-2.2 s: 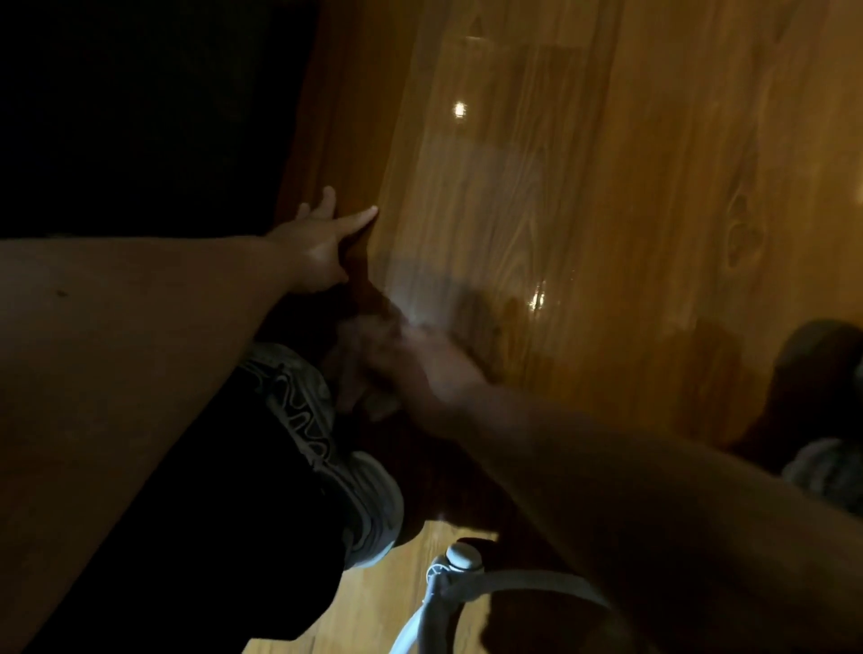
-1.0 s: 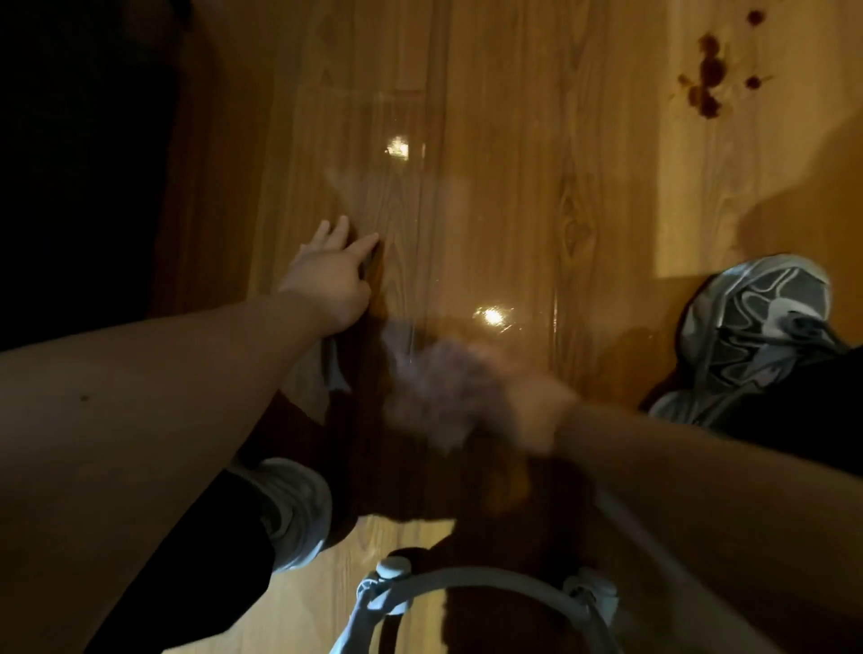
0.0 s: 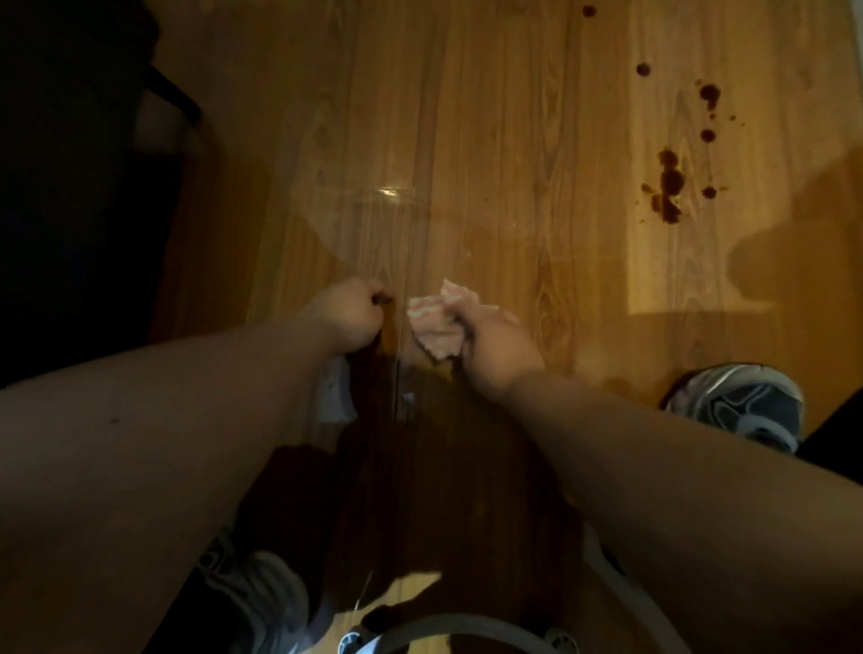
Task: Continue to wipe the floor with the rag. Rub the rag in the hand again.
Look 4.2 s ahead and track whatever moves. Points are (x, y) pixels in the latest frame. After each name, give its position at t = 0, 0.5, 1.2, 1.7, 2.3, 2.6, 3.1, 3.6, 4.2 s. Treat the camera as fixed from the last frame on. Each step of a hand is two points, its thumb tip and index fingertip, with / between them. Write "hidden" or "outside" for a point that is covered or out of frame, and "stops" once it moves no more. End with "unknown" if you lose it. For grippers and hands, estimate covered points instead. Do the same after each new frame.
pale pink rag: (442, 320) (633, 254) (684, 235) (662, 213) (687, 243) (745, 251) (845, 263) (836, 137) (825, 138)
left hand: (375, 302)/(389, 288) (617, 225)/(612, 226) (583, 203)/(579, 181) (570, 191)/(580, 127) (568, 191)/(578, 125) (571, 193)/(577, 147) (576, 190)/(574, 123) (574, 189)/(560, 103) (584, 161)/(561, 110)
right hand: (460, 343)/(451, 302) (656, 203)/(626, 235) (625, 269)/(629, 238) (637, 240)/(617, 221) (682, 261)/(665, 244) unknown

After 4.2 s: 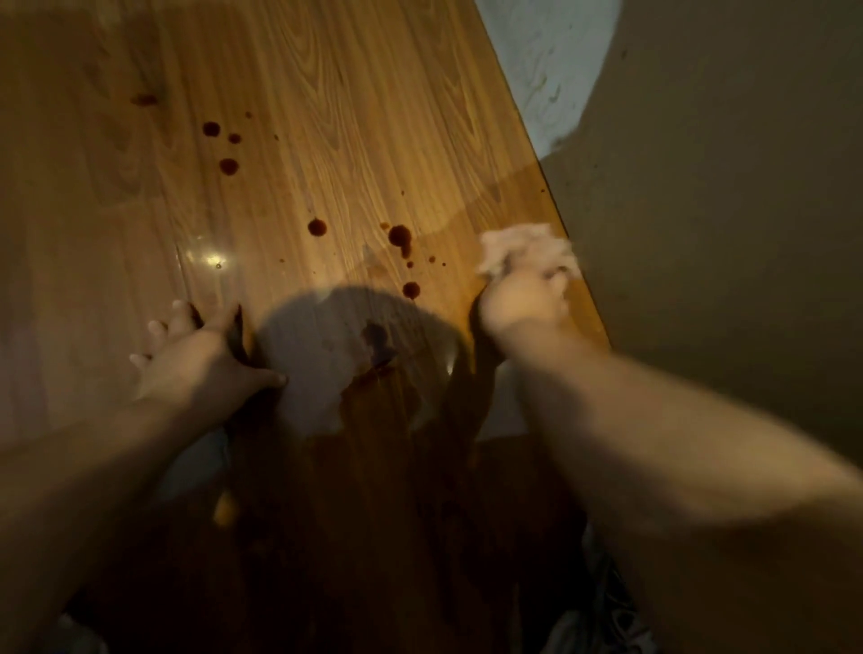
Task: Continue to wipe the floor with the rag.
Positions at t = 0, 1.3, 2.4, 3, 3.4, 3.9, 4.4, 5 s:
pale pink rag: (527, 256) (287, 340) (204, 227) (376, 245) (264, 277) (218, 375) (163, 489) (297, 409)
left hand: (276, 371)/(231, 306) (204, 297)/(218, 258) (257, 211)/(250, 196) (392, 268)/(415, 240) (298, 288)/(293, 250) unknown
right hand: (503, 267)/(531, 242) (305, 360)/(263, 322) (462, 245)/(468, 206) (463, 249)/(470, 209) (462, 247)/(468, 207) (412, 301)/(414, 260) (448, 343)/(449, 300) (440, 375)/(453, 339)

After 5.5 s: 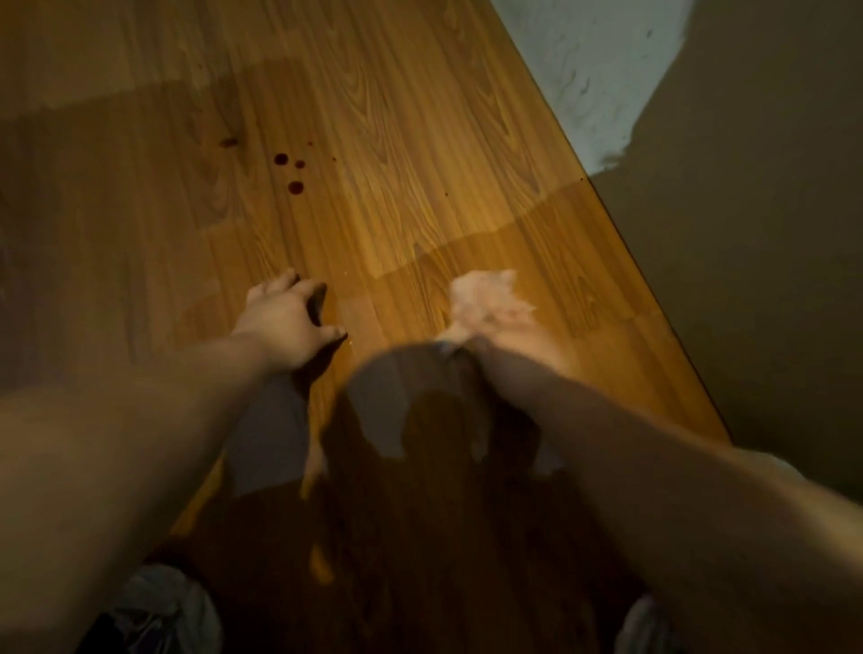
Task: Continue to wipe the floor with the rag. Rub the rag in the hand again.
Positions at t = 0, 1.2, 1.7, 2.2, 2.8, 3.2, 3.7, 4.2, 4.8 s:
pale pink rag: (488, 310) (490, 163) (475, 157) (446, 156) (406, 313) (486, 346) (199, 444) (131, 465) (60, 528)
left hand: (341, 323)/(316, 273) (352, 296)/(334, 209) (311, 275)/(252, 224) (300, 282)/(255, 226) (242, 357)/(260, 310) (220, 426)/(248, 399) (147, 371)/(200, 427) (66, 441)/(95, 468) (105, 538)/(90, 480)
right hand: (477, 320)/(465, 283) (461, 176)/(460, 166) (468, 176)/(467, 182) (426, 183)/(436, 161) (377, 355)/(364, 328) (452, 371)/(468, 330) (209, 441)/(205, 374) (152, 454)/(181, 437) (197, 388)/(187, 339)

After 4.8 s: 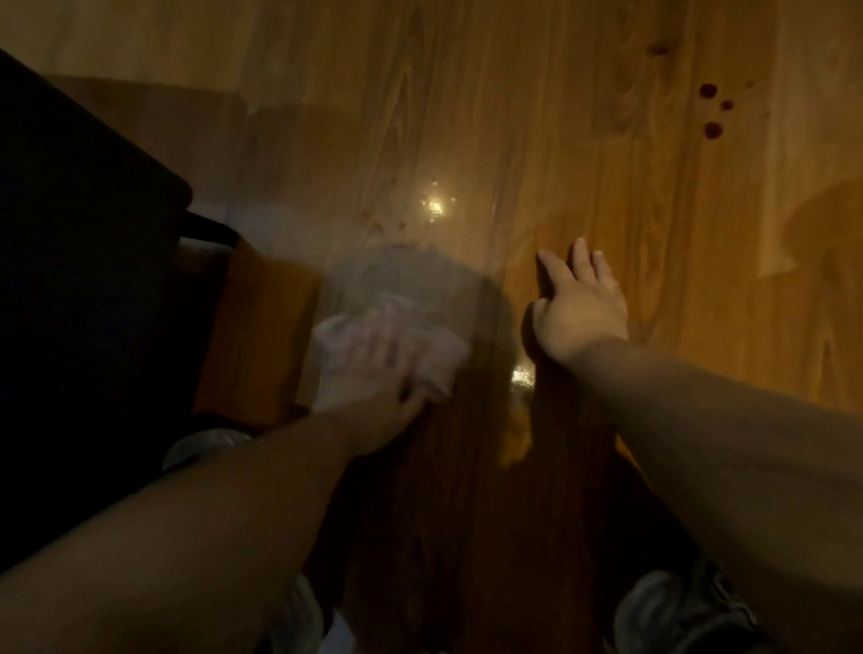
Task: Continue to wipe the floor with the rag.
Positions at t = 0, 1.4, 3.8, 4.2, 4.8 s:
pale pink rag: (387, 355) (378, 256) (338, 121) (581, 154) (691, 169)
left hand: (423, 383)/(411, 326) (411, 280)/(390, 243) (358, 112)/(327, 92) (536, 76)/(526, 52) (424, 210)/(383, 123)
right hand: (540, 295)/(545, 245) (557, 261)/(562, 221) (578, 220)/(617, 178) (573, 198)/(621, 157) (641, 147)/(673, 130)

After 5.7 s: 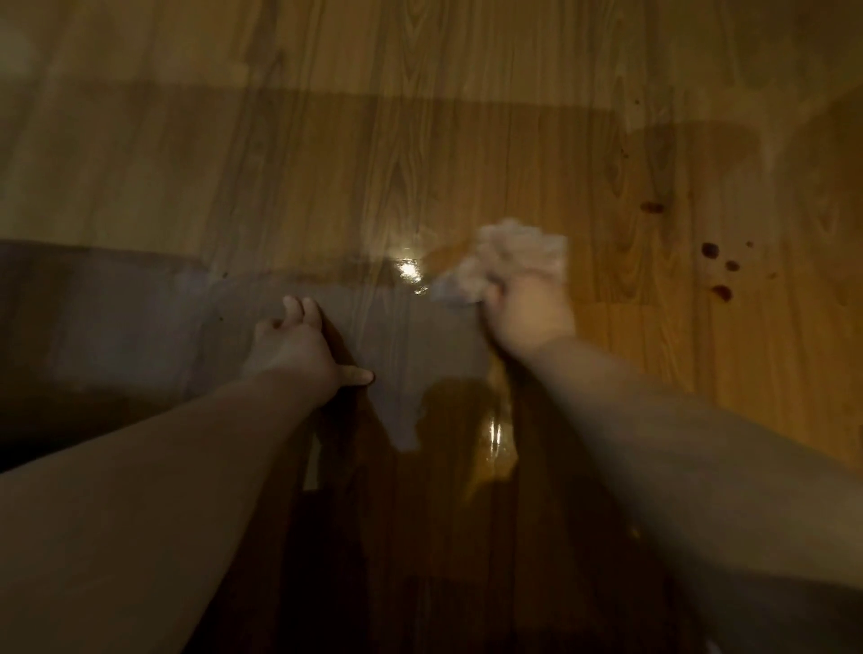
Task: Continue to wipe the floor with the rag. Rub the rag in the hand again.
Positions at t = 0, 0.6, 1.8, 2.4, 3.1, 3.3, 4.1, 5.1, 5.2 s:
pale pink rag: (510, 263) (399, 270) (429, 304) (547, 498) outside outside (777, 296) (777, 175) (807, 164)
left hand: (372, 367)/(303, 288) (443, 316)/(419, 251) (440, 352)/(450, 304) (552, 474)/(558, 481) outside/(850, 461) outside/(846, 449) (632, 252)/(624, 250) (512, 254)/(517, 163) (511, 254)/(516, 166)
right hand: (489, 279)/(481, 236) (523, 272)/(524, 230) (527, 277)/(520, 237) (586, 432)/(564, 437) outside outside (747, 312)/(742, 283) (767, 213)/(774, 160) (789, 202)/(797, 158)

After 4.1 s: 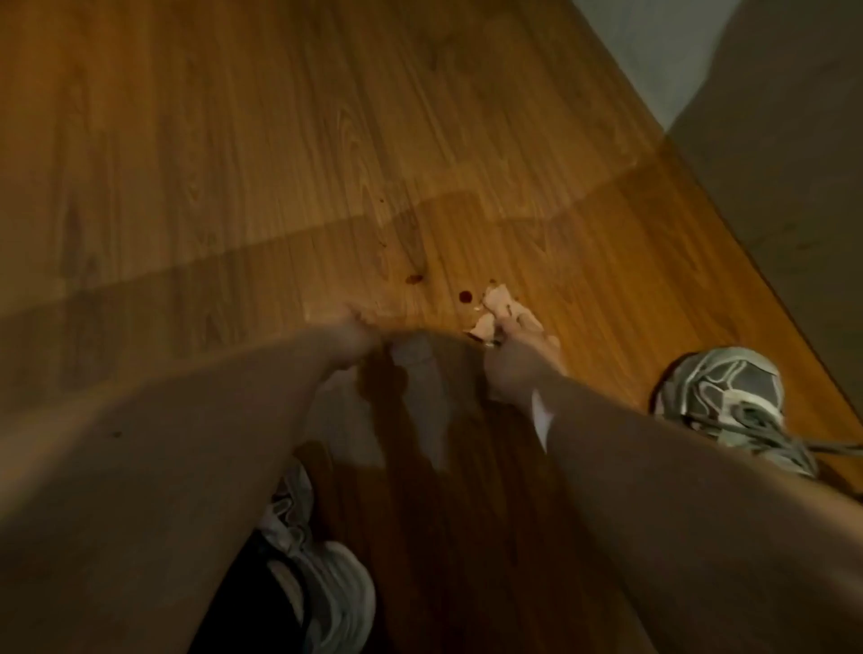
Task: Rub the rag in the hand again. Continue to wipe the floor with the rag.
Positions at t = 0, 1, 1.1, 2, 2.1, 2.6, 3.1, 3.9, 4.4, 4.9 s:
pale pink rag: (510, 321) (491, 224) (511, 207) (406, 321) (433, 290) (462, 364) (647, 274) (571, 317) (589, 250) (595, 192)
left hand: (383, 335)/(381, 334) (322, 354)/(307, 278) (321, 354)/(307, 280) (326, 338)/(306, 278) (328, 335)/(311, 291) (394, 344)/(394, 329) (447, 328)/(442, 272) (490, 302)/(471, 248) (475, 263)/(466, 227) (465, 242)/(447, 175)
right hand: (490, 343)/(490, 317) (495, 253)/(487, 212) (509, 239)/(507, 202) (414, 333)/(384, 301) (440, 317)/(414, 285) (454, 393)/(439, 373) (626, 313)/(633, 299) (578, 340)/(557, 309) (570, 267)/(560, 241) (577, 214)/(572, 186)

